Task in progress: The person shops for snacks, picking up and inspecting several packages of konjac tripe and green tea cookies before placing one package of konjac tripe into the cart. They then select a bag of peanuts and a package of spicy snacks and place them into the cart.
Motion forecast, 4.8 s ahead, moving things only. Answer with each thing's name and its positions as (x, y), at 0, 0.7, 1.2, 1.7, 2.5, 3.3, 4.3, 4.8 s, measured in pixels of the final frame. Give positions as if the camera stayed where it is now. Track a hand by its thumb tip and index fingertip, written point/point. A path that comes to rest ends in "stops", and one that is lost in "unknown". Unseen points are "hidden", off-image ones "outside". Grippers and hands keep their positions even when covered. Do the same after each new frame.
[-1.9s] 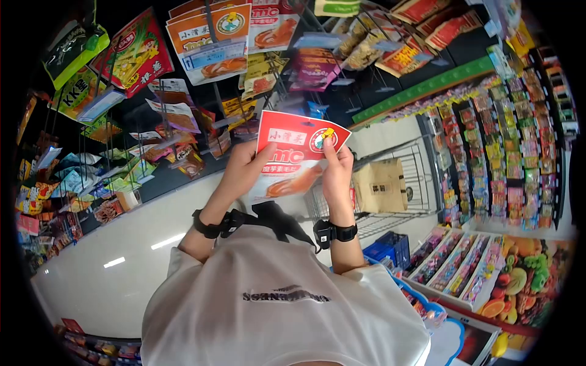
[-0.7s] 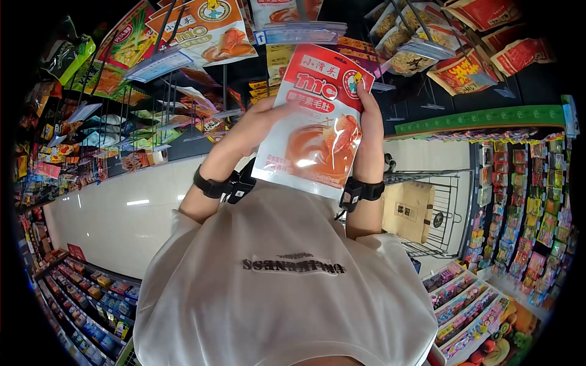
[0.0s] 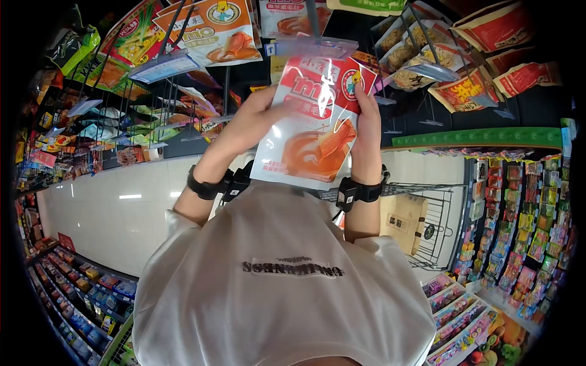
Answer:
red and white konjac tripe packet: (311, 119) (305, 88) (299, 72) (289, 55) (295, 45) (278, 11) (296, 24) (296, 24)
left hand: (295, 103)/(303, 100) (279, 72)/(285, 67) (269, 58)/(277, 41) (276, 34)/(268, 27) (300, 65)/(297, 27) (306, 53)/(305, 13) (268, 190)/(269, 185) (263, 263)/(267, 259)
right hand: (359, 86)/(351, 80) (352, 69)/(344, 61) (347, 44)/(336, 40) (332, 38)/(328, 34) (317, 60)/(318, 36) (310, 46)/(312, 15) (271, 194)/(273, 189) (272, 283)/(276, 274)

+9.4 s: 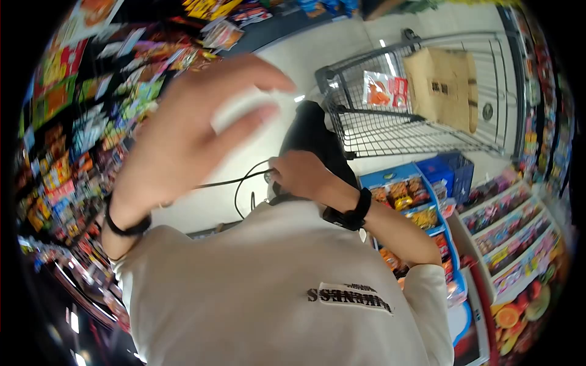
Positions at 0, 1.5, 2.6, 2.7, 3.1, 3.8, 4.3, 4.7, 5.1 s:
left hand: (268, 113)/(285, 94) (283, 240)/(289, 219) (274, 227)/(274, 227) (267, 226)/(267, 226) (267, 242)/(264, 243) (271, 229)/(267, 226) (275, 231)/(277, 222) (284, 247)/(283, 221) (286, 245)/(281, 221)
right hand: (273, 177)/(277, 171) (292, 267)/(295, 260) (284, 273)/(282, 268) (285, 276)/(283, 270) (286, 279)/(285, 273) (291, 279)/(288, 274) (289, 278)/(286, 274) (282, 278)/(285, 274) (279, 279)/(281, 274)

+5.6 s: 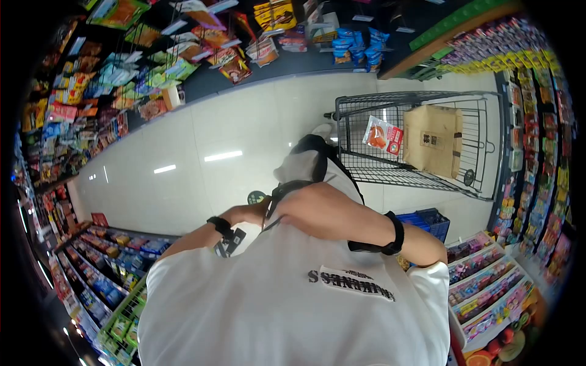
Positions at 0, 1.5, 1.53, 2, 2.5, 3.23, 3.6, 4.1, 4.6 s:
red and white konjac tripe packet: (383, 135) (383, 135) (383, 135) (383, 135) (383, 135) (383, 135) (381, 135) (380, 144) (420, 141)
left hand: (275, 226)/(277, 204) (253, 120)/(260, 117) (261, 103)/(266, 101) (398, 78)/(395, 75) unknown
right hand: (291, 219)/(289, 216) (318, 189)/(310, 179) (322, 186)/(313, 174) (389, 159)/(385, 152) unknown

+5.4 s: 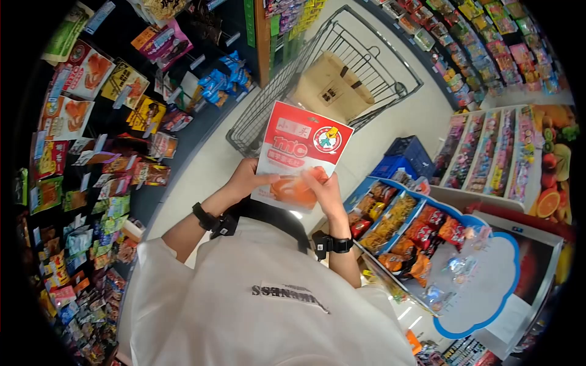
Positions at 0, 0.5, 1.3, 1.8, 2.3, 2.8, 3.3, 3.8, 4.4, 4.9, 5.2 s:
red and white konjac tripe packet: (300, 157) (246, 188) (118, 212) (119, 178) (99, 124) (78, 96) (81, 88) (80, 80) (86, 76) stops
left hand: (276, 177)/(278, 170) (233, 222)/(232, 210) (107, 233)/(117, 231) (110, 199)/(116, 196) (79, 129)/(83, 124) (62, 108)/(66, 104) (62, 99)/(67, 95) (64, 90)/(67, 87) (74, 105)/(71, 101) (82, 116)/(81, 113) (136, 117)/(140, 116)
right hand: (305, 172)/(303, 166) (260, 201)/(260, 195) (119, 208)/(124, 206) (109, 153)/(111, 151) (94, 93)/(95, 93) (75, 73)/(78, 75) (78, 66)/(80, 66) (75, 60)/(78, 62) (109, 67)/(111, 55) (196, 95)/(196, 94) (236, 126)/(236, 125)

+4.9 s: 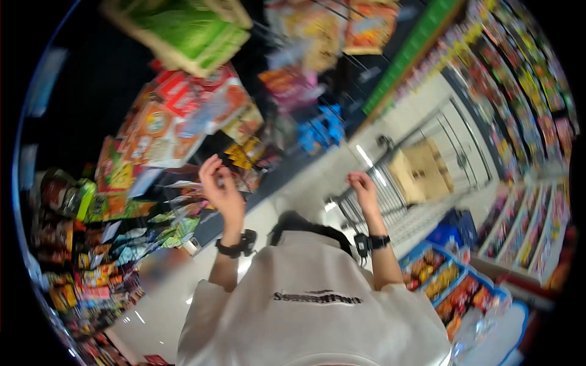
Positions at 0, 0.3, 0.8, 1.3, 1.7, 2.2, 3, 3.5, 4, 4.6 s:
gray wire shopping cart: (417, 178) (417, 178) (417, 178) (394, 203) (412, 189) (437, 175) (467, 158) (482, 150) (495, 140) (504, 132)
left hand: (227, 168)/(223, 162) (297, 189)/(298, 187) (335, 213)/(333, 211) (347, 223)/(355, 217) (349, 220)/(349, 217) (373, 216)/(370, 212) (420, 184)/(417, 181) (445, 165)/(441, 163) (465, 148)/(462, 147) (480, 134)/(478, 133)
right hand: (351, 178)/(348, 175) (370, 210)/(368, 207) (375, 246)/(376, 244) (362, 248)/(366, 244) (368, 245)/(366, 248) (390, 238)/(388, 239) (432, 208)/(429, 209) (452, 190)/(451, 191) (471, 170)/(469, 173) (484, 155)/(483, 157)

